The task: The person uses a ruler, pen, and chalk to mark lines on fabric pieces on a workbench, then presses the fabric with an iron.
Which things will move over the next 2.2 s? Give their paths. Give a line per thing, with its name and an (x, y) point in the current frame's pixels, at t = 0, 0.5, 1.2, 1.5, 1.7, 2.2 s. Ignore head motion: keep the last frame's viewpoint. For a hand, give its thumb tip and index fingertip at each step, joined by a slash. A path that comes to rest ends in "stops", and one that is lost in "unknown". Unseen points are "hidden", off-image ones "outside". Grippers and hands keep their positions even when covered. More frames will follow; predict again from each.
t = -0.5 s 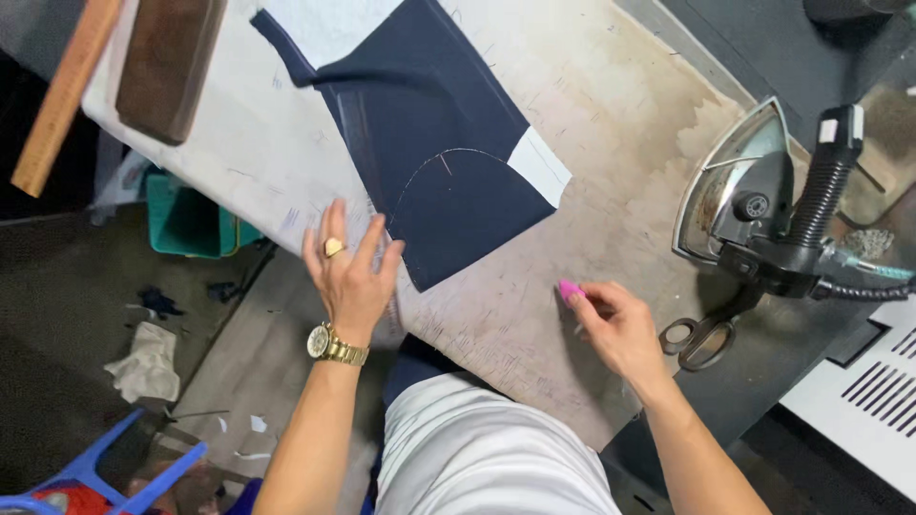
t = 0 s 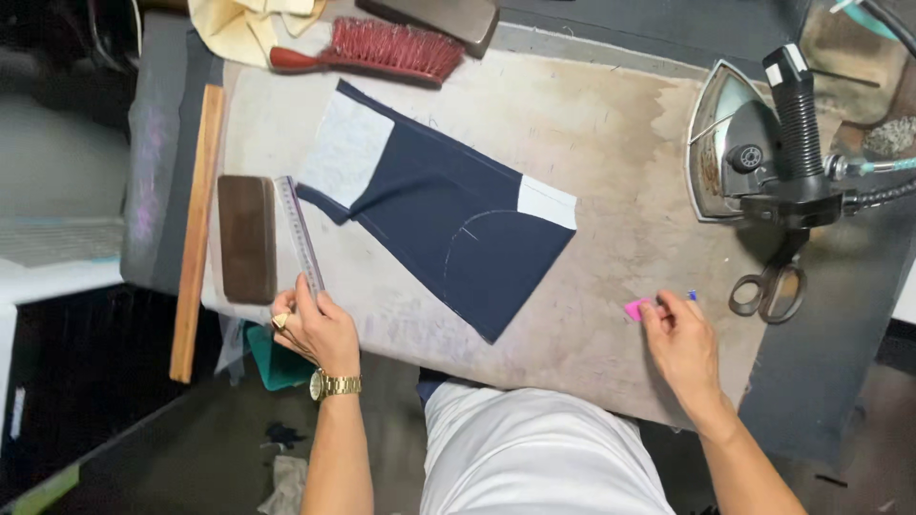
navy fabric piece with white patches: (444, 212) (456, 219) (503, 277) (537, 320) (513, 314) (577, 406)
clear plastic ruler: (303, 243) (296, 285) (296, 285) (318, 234) (341, 193) (341, 193)
left hand: (323, 290)/(306, 275) (360, 146)/(348, 125) (409, 280)/(398, 212) (374, 236)/(358, 190) (439, 199)/(445, 167) (608, 443)/(590, 440)
right hand: (638, 313)/(650, 301) (534, 323)/(550, 312) (493, 340)/(498, 320) (558, 383)/(534, 392) (554, 394)/(551, 389) outside

